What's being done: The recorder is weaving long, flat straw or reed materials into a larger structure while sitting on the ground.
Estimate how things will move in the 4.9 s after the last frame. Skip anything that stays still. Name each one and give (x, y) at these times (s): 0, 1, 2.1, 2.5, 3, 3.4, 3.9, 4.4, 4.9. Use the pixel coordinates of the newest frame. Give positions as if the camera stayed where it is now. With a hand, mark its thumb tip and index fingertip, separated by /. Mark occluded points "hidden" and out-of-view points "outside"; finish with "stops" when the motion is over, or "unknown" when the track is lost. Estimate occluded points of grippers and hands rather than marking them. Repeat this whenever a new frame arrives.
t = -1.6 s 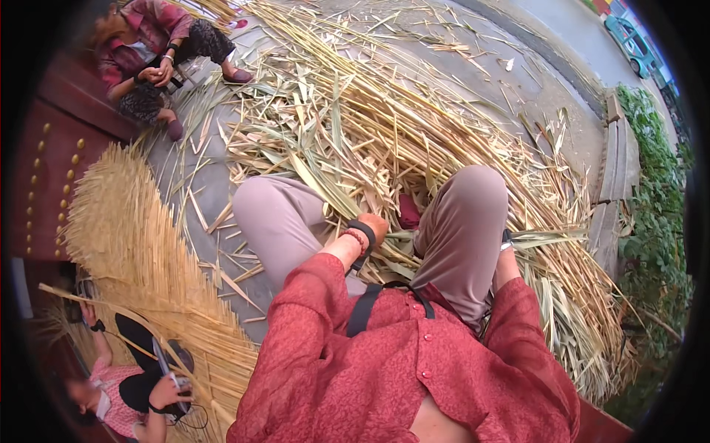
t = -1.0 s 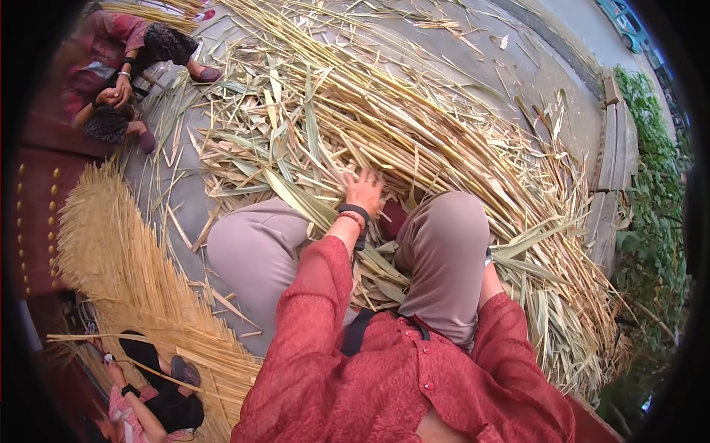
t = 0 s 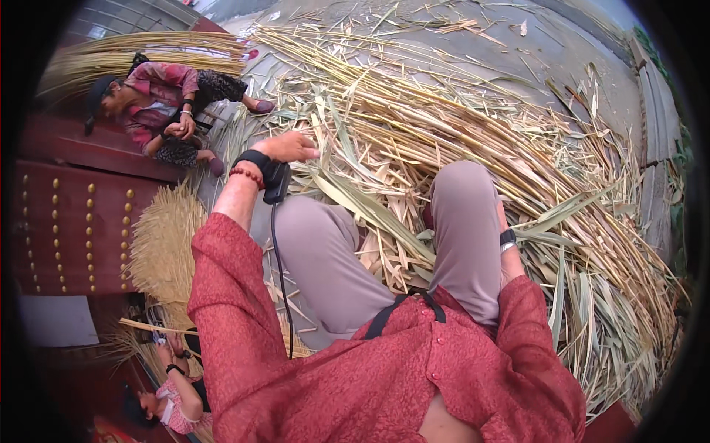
long reed stalk: hidden hidden hidden (408, 137) (399, 140) (411, 134) (408, 122) (398, 122) (420, 129)
left hand: (318, 160)/(311, 161) (243, 245)/(264, 253) (335, 122)/(343, 116) (329, 122)/(336, 117) (347, 120)/(353, 123) (375, 125)/(378, 125) (376, 106)/(383, 113) (331, 90)/(338, 92) (379, 103)/(385, 105)

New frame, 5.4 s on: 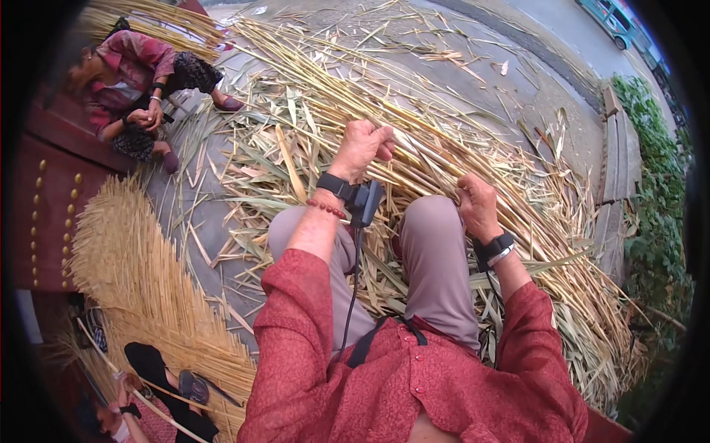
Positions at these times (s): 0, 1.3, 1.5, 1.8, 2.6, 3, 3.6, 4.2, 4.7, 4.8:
long reed stalk: (424, 162) (435, 176) (444, 164) (448, 166) (463, 168) (460, 162) (459, 159) (454, 166) (473, 201) (472, 200)
dry tan reed leaf: hidden hidden hidden hidden hidden hidden (517, 219) (511, 219) (501, 198) (504, 195)
left hand: (392, 127)/(392, 138) (430, 187)/(429, 172) (451, 163)/(447, 163) (436, 168)/(433, 170) (434, 124)/(434, 134) (389, 83)/(394, 90) (366, 71)/(369, 80) (359, 70)/(362, 79) (461, 173)/(464, 168) (456, 176)/(461, 172)
right hand: (458, 190)/(461, 188) (460, 177)/(463, 175) (455, 166)/(460, 166) (466, 172)/(470, 170) (489, 207)/(494, 196) (520, 238)/(525, 232) (520, 236)/(531, 224) (522, 250)/(527, 247) (513, 232)/(513, 229) (510, 229)/(511, 227)

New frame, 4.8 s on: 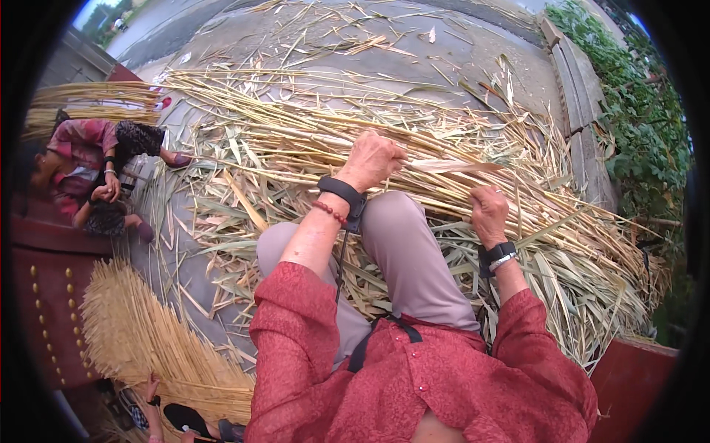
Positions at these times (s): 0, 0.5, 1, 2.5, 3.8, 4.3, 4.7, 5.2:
long reed stalk: (422, 182) (418, 178) (390, 172) (404, 160) (386, 167) (385, 167) (404, 170) (403, 171)
dry tan reed leaf: (453, 166) (451, 167) (146, 72) hidden hidden hidden hidden hidden
left hand: (397, 164)/(400, 158) (401, 160)/(404, 154) (221, 87)/(229, 83) (326, 119)/(326, 117) (367, 113)/(366, 116) (300, 112)/(302, 114) (371, 158)/(370, 144) (366, 143)/(368, 144)
right hand: (472, 198)/(472, 195) (450, 188)/(452, 187) (462, 186)/(464, 186) (480, 196)/(485, 194) (424, 189)/(427, 191) (454, 186)/(460, 190) (453, 191)/(457, 194) (454, 201)/(459, 203)

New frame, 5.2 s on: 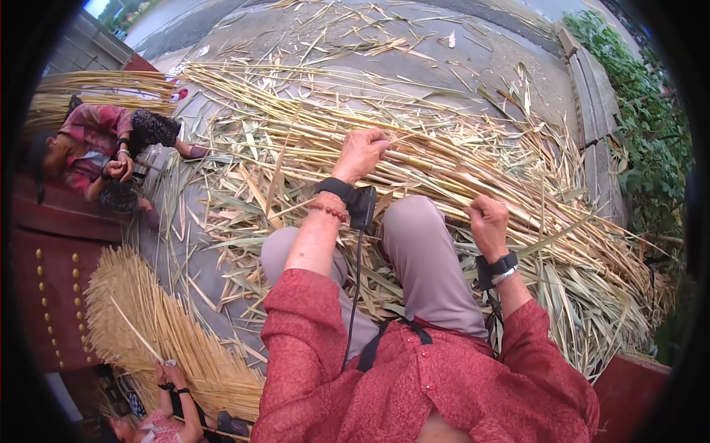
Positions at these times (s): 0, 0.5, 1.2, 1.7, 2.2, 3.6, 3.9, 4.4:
long reed stalk: (422, 176) (404, 179) (410, 166) (377, 187) (398, 195) (396, 175) (378, 158) (379, 165)
left hand: (386, 146)/(387, 147) (335, 115)/(337, 115) (326, 120)/(329, 120) (252, 208)/(251, 202) (296, 225)/(296, 216) (309, 109)/(309, 98) (274, 91)/(272, 81) (319, 131)/(315, 130)
right hand: (470, 208)/(475, 211) (465, 217)/(470, 221) (493, 200)/(498, 204) (489, 187)/(494, 190) (491, 192)/(497, 196) (511, 241)/(517, 240) (512, 240)/(515, 238) (445, 190)/(447, 190)

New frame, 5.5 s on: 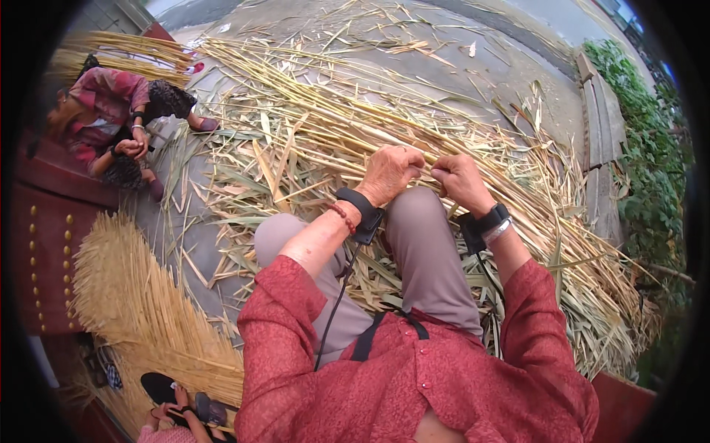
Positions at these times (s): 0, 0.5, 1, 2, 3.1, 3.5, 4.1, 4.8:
long reed stalk: (427, 171) (443, 166) (436, 159) (430, 153) (413, 150) (414, 145) (418, 151) (411, 154)
pointed brown reed leaf: hidden hidden (511, 179) (515, 143) (260, 38) hidden hidden hidden
green leafy reed tip: hidden hidden (560, 200) (566, 172) (567, 187) (577, 179) (573, 181) (563, 188)
left hand: (418, 172)/(419, 163) (407, 154)/(407, 151) (409, 154)/(408, 149) (414, 152)/(413, 146) (265, 92)/(270, 94) (288, 170)/(286, 164) (379, 152)/(377, 143) (361, 126)/(361, 127)
right hand: (434, 172)/(433, 174) (487, 180)/(489, 178) (453, 181)/(458, 177) (460, 150)/(458, 149) (481, 156)/(477, 155) (482, 151)/(477, 149) (478, 158)/(472, 156) (478, 169)/(475, 169)

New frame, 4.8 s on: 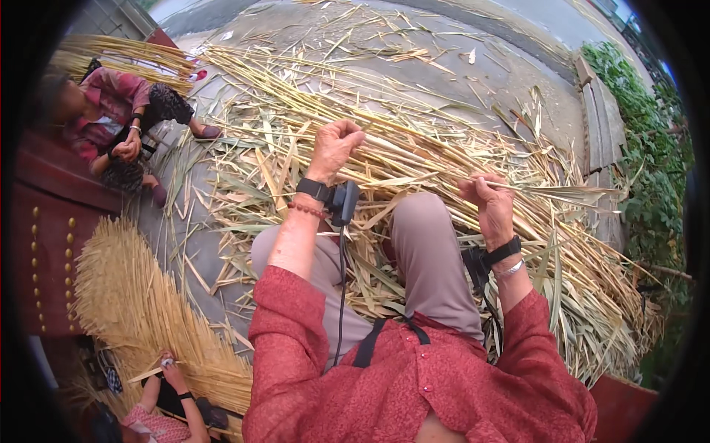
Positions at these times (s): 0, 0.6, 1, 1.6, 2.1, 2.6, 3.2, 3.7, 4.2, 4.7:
long reed stalk: (413, 162) (426, 158) (444, 155) (446, 172) (453, 167) (453, 169) (447, 169) hidden hidden hidden
long tan reed leaf: hidden hidden (573, 161) (564, 157) (547, 163) (561, 170) (547, 168) (511, 89) (497, 81) (449, 48)
green leafy reed tip: (564, 193) (562, 185) (555, 169) (534, 172) (523, 178) (510, 163) (511, 164) (530, 175) (519, 212) (540, 152)
left hand: (363, 134)/(364, 135) (389, 159)/(389, 146) (400, 153)/(400, 150) (427, 169)/(429, 162) (448, 166)/(449, 161) (451, 165)/(453, 162) (441, 168)/(442, 163) (428, 137)/(433, 139) (431, 148)/(433, 155) (396, 116)/(400, 123)
right hand: (479, 176)/(477, 176) (462, 170)/(459, 169) (496, 174)/(498, 175) (492, 174)/(489, 168) (483, 173)/(478, 169) (461, 177)/(460, 174) (471, 170)/(467, 172) (468, 183)/(467, 182) (483, 204)/(478, 199) (484, 184)/(481, 193)

